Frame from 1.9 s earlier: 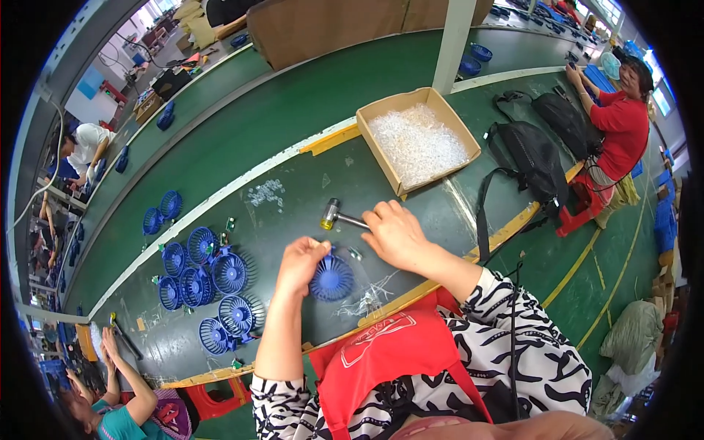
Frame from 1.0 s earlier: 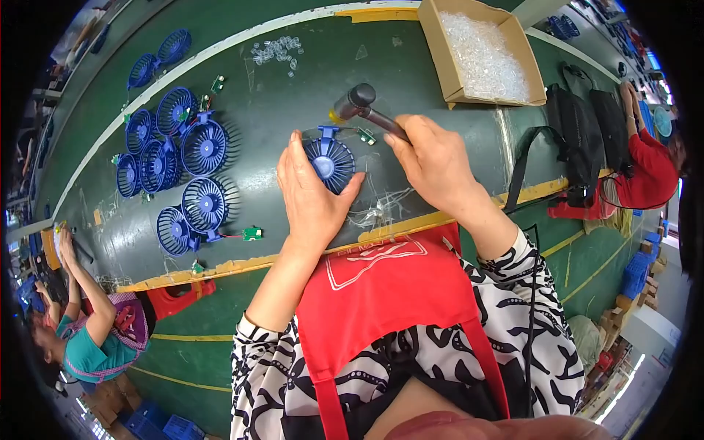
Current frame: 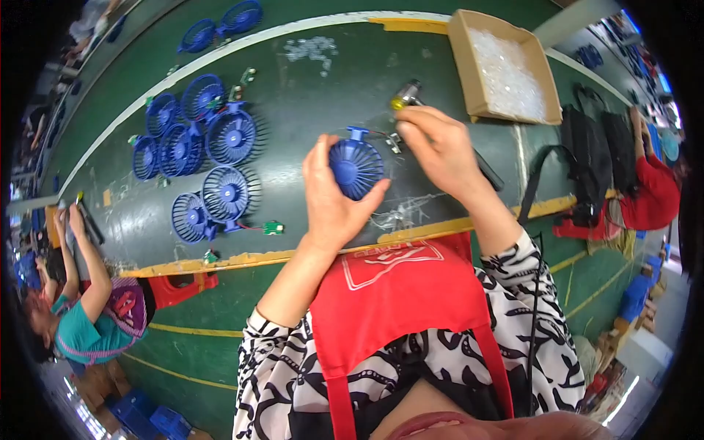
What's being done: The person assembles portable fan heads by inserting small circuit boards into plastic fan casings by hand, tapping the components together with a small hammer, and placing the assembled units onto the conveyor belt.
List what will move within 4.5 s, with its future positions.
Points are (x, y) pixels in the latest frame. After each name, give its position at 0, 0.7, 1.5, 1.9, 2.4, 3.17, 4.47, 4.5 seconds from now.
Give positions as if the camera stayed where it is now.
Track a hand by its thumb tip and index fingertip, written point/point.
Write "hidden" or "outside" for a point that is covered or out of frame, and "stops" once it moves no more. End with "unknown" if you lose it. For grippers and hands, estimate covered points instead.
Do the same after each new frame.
blue fan casing: (356, 167) (366, 172) (369, 166) (388, 208) (384, 192) (491, 2) stops
blue fan casing: (198, 36) (198, 36) (198, 36) (198, 36) (198, 36) outside (342, 142) (343, 142)
left hand: (379, 184)/(323, 137) (309, 107)/(303, 100) (329, 142)/(328, 133) (346, 171)/(347, 156) (348, 158)/(350, 146) (318, 1)/outside (333, 166)/(332, 156) (323, 170)/(328, 155)
right hand: (404, 127)/(401, 115) (379, 145)/(381, 145) (378, 138)/(372, 142) (373, 159)/(364, 167) (356, 153)/(357, 162) (340, 139)/(345, 142) (348, 114)/(345, 115) (351, 112)/(347, 114)

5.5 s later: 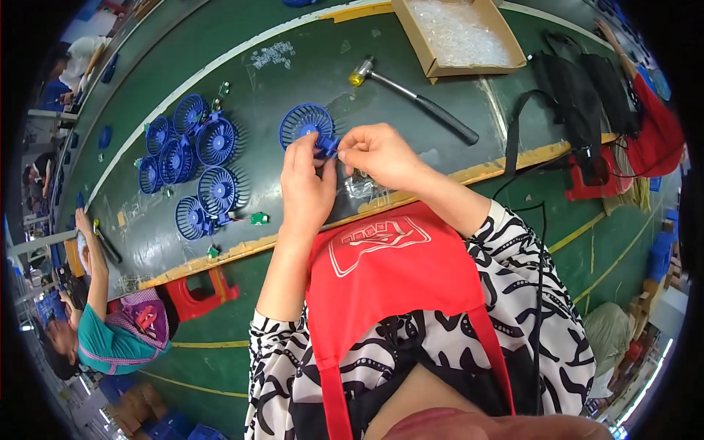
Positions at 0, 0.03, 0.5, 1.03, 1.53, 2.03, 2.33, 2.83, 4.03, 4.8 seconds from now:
small hammer with yellow tip: (415, 97) (415, 97) (415, 97) (415, 97) (415, 97) (415, 97) (401, 92) (364, 121) (408, 100) (408, 100)
blue fan casing: (307, 129) (306, 131) (305, 122) (377, 143) (386, 171) (370, 142) (327, 123) (311, 127) (317, 133) (409, 78)
left hand: (324, 157)/(314, 136) (326, 158)/(313, 134) (324, 156)/(310, 130) (313, 152)/(313, 144) (309, 152)/(317, 157) (342, 131)/(340, 141) (336, 127)/(305, 114) (354, 159)/(296, 120) (356, 170)/(302, 123) (280, 80)/(278, 80)
right hand: (342, 157)/(342, 160) (342, 156)/(341, 159) (338, 157)/(334, 157) (329, 156)/(335, 154) (344, 157)/(350, 155) (371, 128)/(378, 124) (399, 102)/(403, 92) (367, 127)/(361, 109) (344, 126)/(344, 130) (343, 109)/(342, 104)

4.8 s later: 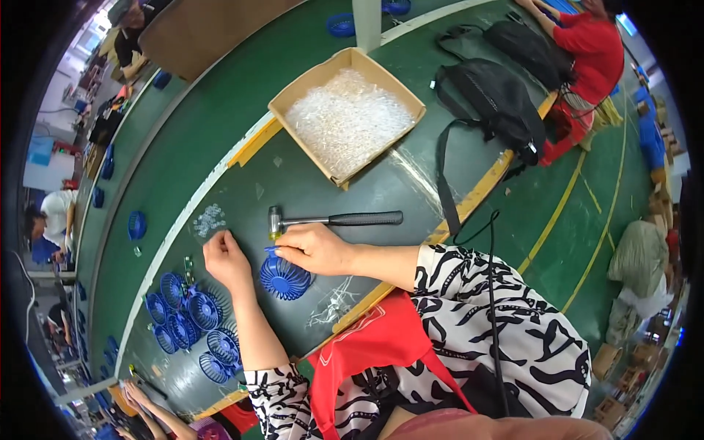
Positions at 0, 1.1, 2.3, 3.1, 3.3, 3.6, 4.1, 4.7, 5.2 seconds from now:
blue fan casing: (286, 275) (268, 328) (140, 258) (133, 273) stops
blue fan casing: (183, 328) (183, 328) (183, 328) (178, 328) (160, 339) (209, 299) (258, 288) (247, 288) (250, 280)
left hand: (225, 235)/(223, 235) (270, 277)/(267, 270) (196, 211)/(190, 217) (196, 320)/(192, 323) (179, 329)/(175, 327) (248, 303)/(241, 299) (299, 290)/(276, 279) (282, 292)/(255, 282) (275, 291)/(259, 279)
right hand: (280, 254)/(278, 248) (285, 264)/(283, 266) (273, 262)/(269, 255) (281, 242)/(275, 241) (279, 238)/(272, 238) (284, 221)/(277, 223) (294, 271)/(288, 262) (290, 289)/(288, 285) (288, 291)/(286, 287)

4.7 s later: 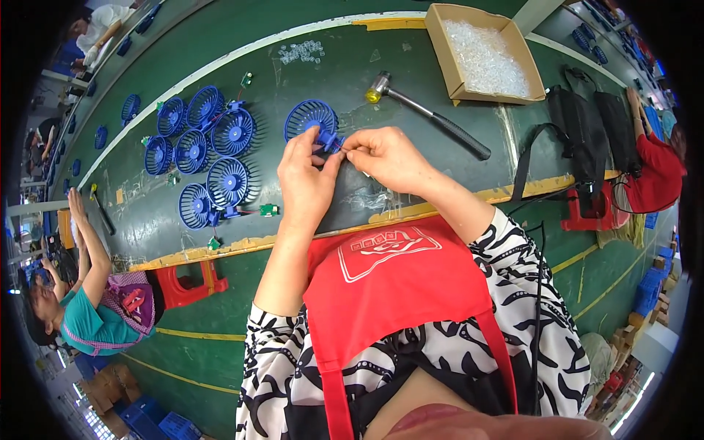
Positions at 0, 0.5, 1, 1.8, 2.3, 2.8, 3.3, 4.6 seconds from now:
small hammer with yellow tip: (429, 113) (429, 113) (429, 113) (429, 113) (422, 115) (407, 90) (401, 105) (389, 87)
blue fan casing: (311, 125) (322, 120) (344, 171) (363, 180) (346, 152) (335, 154) (344, 157) (345, 213)
left hand: (337, 156)/(318, 129) (331, 149)/(325, 127) (321, 145)/(324, 141) (355, 144)/(356, 148) (367, 172)/(323, 124) (359, 173)/(304, 125) (378, 173)/(329, 126) (337, 155)/(338, 165)
right hand: (350, 155)/(347, 152) (347, 156)/(344, 154) (345, 150)/(356, 151) (380, 152)/(381, 145) (420, 121)/(425, 115) (403, 120)/(403, 89) (410, 110)/(408, 95) (356, 158)/(358, 161)

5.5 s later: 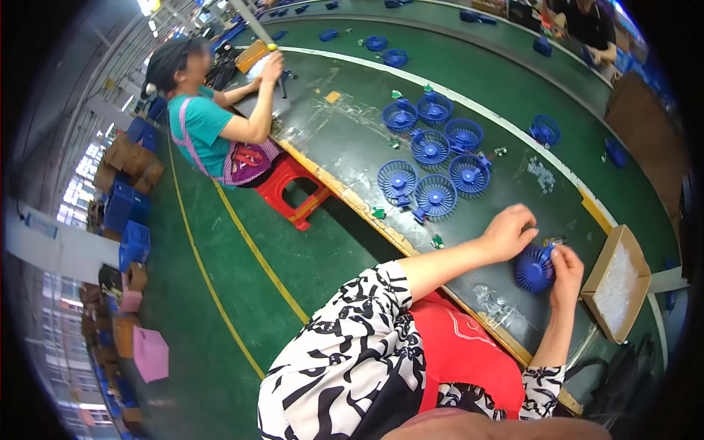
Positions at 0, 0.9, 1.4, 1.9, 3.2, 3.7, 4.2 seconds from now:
blue fan casing: (535, 268) (546, 258) (550, 256) (539, 264) (558, 278) (558, 291) (562, 287)
left hand: (533, 233)/(531, 224) (548, 215)/(554, 201) (546, 208)/(548, 203) (543, 207)/(548, 200) (536, 191)/(536, 187) (534, 197)/(535, 191) (526, 214)/(529, 210)
right hand: (554, 250)/(551, 246) (555, 270)/(546, 265) (558, 263)/(550, 259) (542, 269)/(537, 268) (526, 241)/(523, 238) (531, 234)/(528, 233) (545, 229)/(540, 231)

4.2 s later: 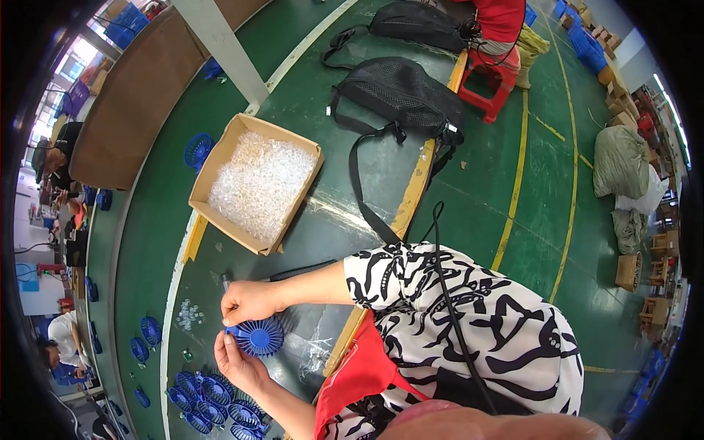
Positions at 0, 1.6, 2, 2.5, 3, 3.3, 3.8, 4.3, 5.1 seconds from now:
blue fan casing: (260, 334) (240, 344) (231, 348) (133, 283) (125, 280) (125, 280) (125, 280) (125, 280) hidden
blue fan casing: (140, 349) (140, 349) (140, 349) (140, 349) (132, 288) (139, 345) (143, 362) (183, 406) (259, 367)
blue fan casing: (141, 397) (141, 397) (141, 397) (141, 397) (141, 397) (116, 353) (124, 374) (177, 438) (186, 413)
left hand: (224, 338)/(220, 331) (246, 326)/(237, 319) (237, 321)/(243, 318) (159, 257)/(150, 253) (142, 301)/(138, 303) (139, 347)/(136, 358) (148, 367)/(143, 373) (199, 405)/(202, 414) (295, 368)/(270, 362)
right hand: (226, 325)/(232, 323) (240, 313)/(244, 315) (238, 308)/(241, 304) (255, 323)/(248, 319) (261, 322)/(251, 319) (265, 322)/(255, 320) (259, 315)/(251, 315) (251, 303)/(246, 302) (281, 328)/(279, 323)

